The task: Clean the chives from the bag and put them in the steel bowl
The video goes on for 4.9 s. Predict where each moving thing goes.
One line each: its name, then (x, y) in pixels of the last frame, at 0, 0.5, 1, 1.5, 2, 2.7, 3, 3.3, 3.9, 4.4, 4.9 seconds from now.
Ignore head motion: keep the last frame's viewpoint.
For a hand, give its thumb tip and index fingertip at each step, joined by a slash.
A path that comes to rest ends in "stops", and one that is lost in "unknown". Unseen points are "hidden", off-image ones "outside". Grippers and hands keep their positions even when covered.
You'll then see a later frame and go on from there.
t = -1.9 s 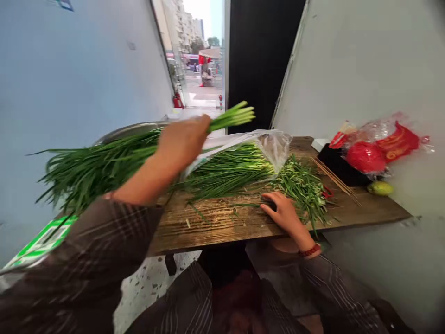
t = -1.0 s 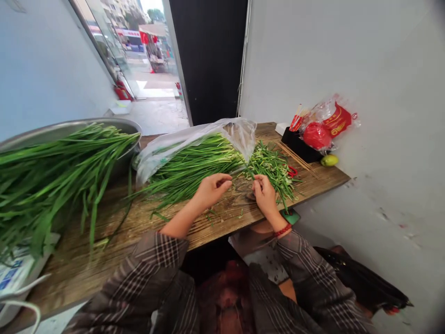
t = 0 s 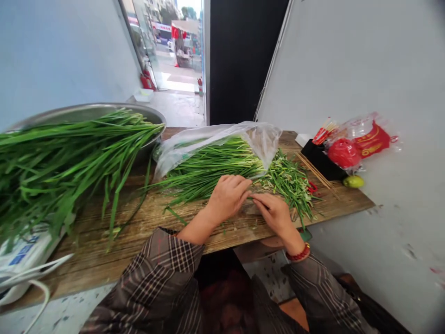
handful of loose chive leaves: (247, 182) (242, 186) (220, 169) (221, 168) (224, 169) (229, 169) (230, 164) (245, 191) (235, 189) (242, 184) (206, 161)
left hand: (246, 190)/(246, 186) (241, 189)/(237, 192) (224, 172)/(222, 161) (224, 172)/(222, 163) (229, 168)/(230, 165) (233, 169)/(234, 167) (234, 167)/(238, 166) (244, 178)/(242, 186) (247, 180)/(247, 184) (246, 185)/(237, 193) (219, 158)/(219, 163)
right hand: (257, 202)/(252, 198) (263, 194)/(254, 184) (265, 183)/(263, 173) (302, 177)/(295, 173) (285, 181)/(293, 174) (331, 152)/(329, 153) (279, 182)/(276, 179) (263, 202)/(260, 198) (240, 214)/(230, 209) (249, 189)/(244, 188) (277, 171)/(271, 165)

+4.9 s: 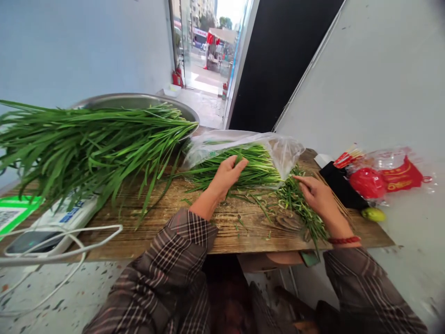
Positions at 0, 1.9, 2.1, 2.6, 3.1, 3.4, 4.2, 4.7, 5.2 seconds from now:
handful of loose chive leaves: (236, 162) (208, 156) (204, 161) (183, 151) (208, 167) (235, 176) (227, 177) (192, 156) (195, 165)
left hand: (250, 162)/(247, 167) (213, 156)/(215, 160) (209, 158)/(212, 161) (187, 141)/(194, 146) (219, 160)/(220, 165) (237, 178)/(240, 166) (227, 178)/(224, 181) (208, 153)/(203, 156) (209, 160)/(208, 165)
right hand: (300, 185)/(294, 178) (243, 181)/(238, 180) (233, 170)/(231, 161) (242, 165)/(239, 163) (248, 160)/(243, 161) (237, 173)/(234, 173) (232, 176)/(229, 177) (245, 165)/(245, 160) (244, 183)/(242, 185)

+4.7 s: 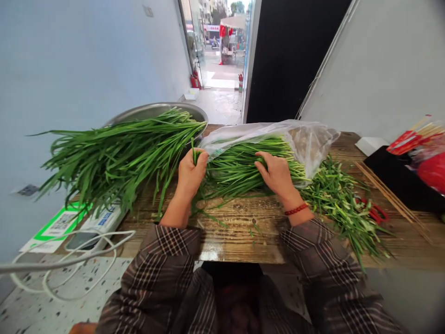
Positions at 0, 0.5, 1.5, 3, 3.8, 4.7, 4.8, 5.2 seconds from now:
handful of loose chive leaves: (195, 160) (199, 168) (248, 177) (247, 182) (201, 185) (199, 203) (202, 207) (192, 245)
left hand: (211, 155)/(208, 158) (213, 162)/(214, 166) (252, 182)/(249, 178) (249, 183)/(245, 185) (184, 149)/(186, 162) (152, 167)/(154, 183) (159, 167)/(162, 183) (155, 201)/(163, 216)
right hand: (256, 163)/(256, 156) (255, 183)/(255, 184) (255, 177)/(251, 173) (251, 181)/(248, 182) (260, 178)/(253, 172) (283, 197)/(277, 192) (277, 202)/(269, 195) (216, 248)/(229, 257)

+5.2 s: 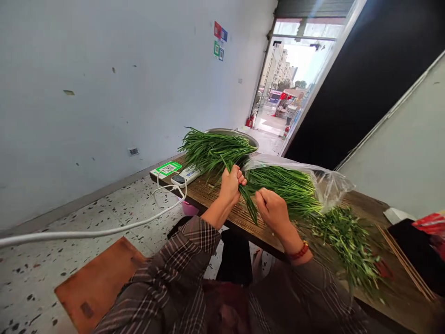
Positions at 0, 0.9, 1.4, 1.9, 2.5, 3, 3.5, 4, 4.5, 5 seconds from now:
handful of loose chive leaves: (243, 189) (211, 153) (226, 146) (225, 143) (201, 154) (206, 145) (211, 137) (216, 130) (226, 138) (222, 139)
left hand: (239, 162)/(238, 170) (218, 142)/(219, 149) (229, 145)/(228, 148) (230, 143)/(226, 147) (209, 153)/(205, 158) unknown
right hand: (256, 192)/(258, 203) (236, 150)/(235, 150) (231, 144)/(230, 148) (240, 137)/(239, 143) (236, 153)/(227, 148) (232, 135)/(228, 134) (223, 143)/(219, 140) (227, 142)/(222, 141) (230, 141)/(222, 138) (226, 140)/(221, 132)

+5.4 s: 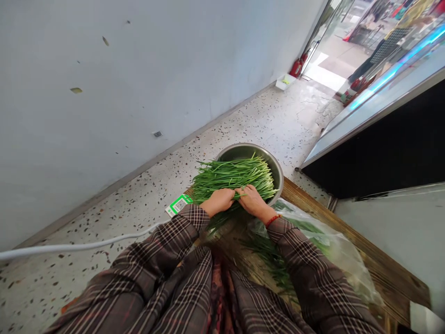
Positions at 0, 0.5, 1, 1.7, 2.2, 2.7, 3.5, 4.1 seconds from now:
handful of loose chive leaves: (235, 197) (235, 193) (220, 185) (182, 201) (203, 229) (192, 230) (188, 209) (215, 198)
left hand: (233, 201)/(233, 201) (246, 188)/(239, 194) (223, 168)/(227, 170) (199, 192)/(197, 192) (217, 213)/(215, 221) (208, 216)/(202, 225) (201, 201)/(198, 206) (219, 200)/(213, 198)
right hand: (239, 197)/(235, 193) (244, 188)/(240, 189) (241, 202)/(237, 185) (259, 201)/(256, 194) (266, 224)/(262, 223) (245, 246)/(242, 243) (223, 206)/(218, 201) (222, 200)/(221, 201)

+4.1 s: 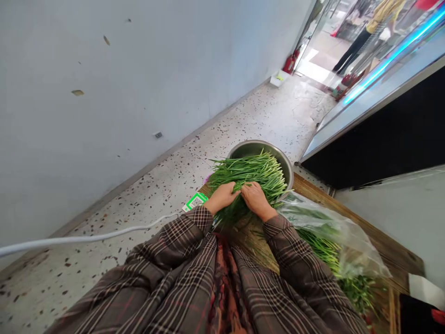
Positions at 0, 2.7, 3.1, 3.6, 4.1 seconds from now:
handful of loose chive leaves: (236, 192) (180, 204) (141, 232) (165, 231) (118, 138)
white power bank with cable: hidden (197, 204) (179, 186) (188, 186) (131, 130)
left hand: (241, 193)/(234, 192) (187, 204)/(187, 209) (159, 238)/(166, 237) (172, 239)/(173, 239) (132, 128)/(134, 139)
right hand: (241, 193)/(240, 194) (200, 214)/(200, 204) (195, 197)/(195, 174) (210, 188)/(203, 176) (162, 146)/(166, 138)

